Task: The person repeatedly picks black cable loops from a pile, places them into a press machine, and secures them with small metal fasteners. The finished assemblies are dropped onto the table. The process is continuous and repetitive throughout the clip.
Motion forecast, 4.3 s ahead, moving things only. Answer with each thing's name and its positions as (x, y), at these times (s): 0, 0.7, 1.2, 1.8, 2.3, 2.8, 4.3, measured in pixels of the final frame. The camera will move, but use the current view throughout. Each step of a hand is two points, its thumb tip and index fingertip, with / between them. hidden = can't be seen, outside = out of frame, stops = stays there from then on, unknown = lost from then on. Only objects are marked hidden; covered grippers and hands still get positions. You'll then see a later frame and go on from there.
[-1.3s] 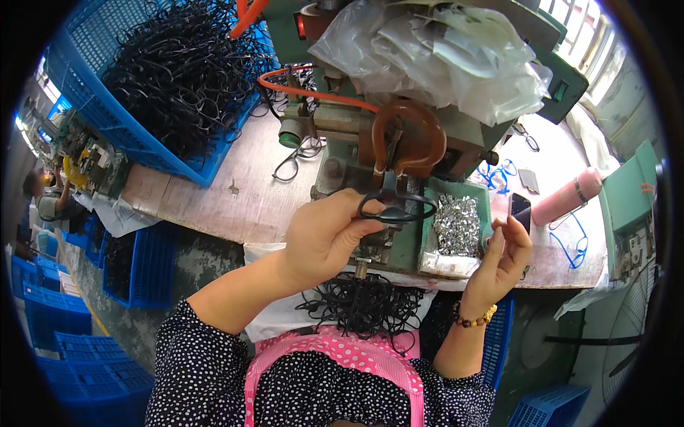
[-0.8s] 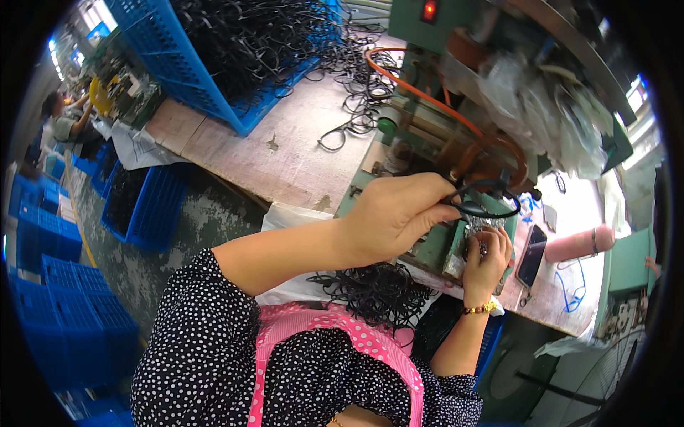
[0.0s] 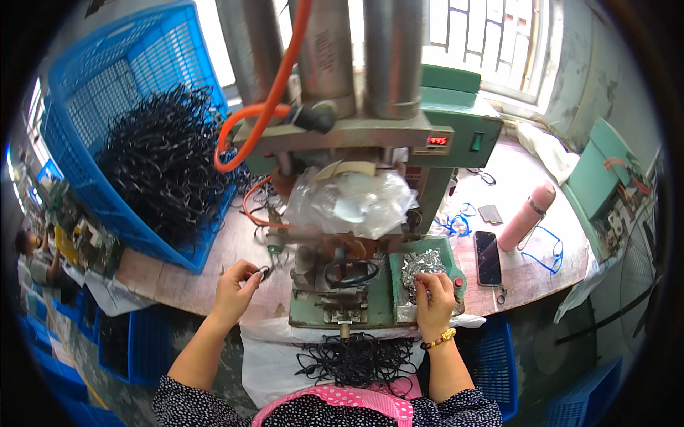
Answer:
black eyeglass frame: (271, 264) (259, 260) (262, 259) (273, 248) (355, 263) (374, 266) (386, 256)
black eyeglass frame: hidden hidden hidden hidden (261, 270) (261, 270) (276, 270)
left hand: (263, 277)/(260, 277) (233, 244)/(244, 248) (255, 274)/(257, 257) (281, 265)/(286, 253) (343, 285)/(337, 276) (350, 288)/(342, 277) (255, 291)/(254, 286)
right hand: (421, 283)/(421, 279) (424, 283)/(421, 276) (378, 280)/(378, 272) (349, 280)/(364, 251) (434, 270)/(442, 250) (441, 276)/(444, 263) (431, 280)/(429, 275)

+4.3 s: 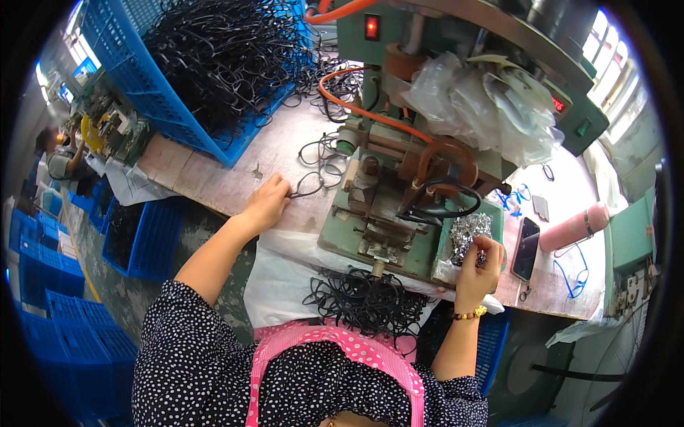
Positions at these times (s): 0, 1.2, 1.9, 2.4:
black eyeglass frame: (316, 181) (351, 133) (432, 209) (439, 207)
left hand: (287, 198)/(287, 193) (339, 146)/(345, 131) (409, 224)/(407, 210) (380, 205)/(383, 191)
right hand: (477, 246)/(478, 241) (408, 211)/(433, 182) (508, 249)/(516, 240) (466, 237)/(469, 236)

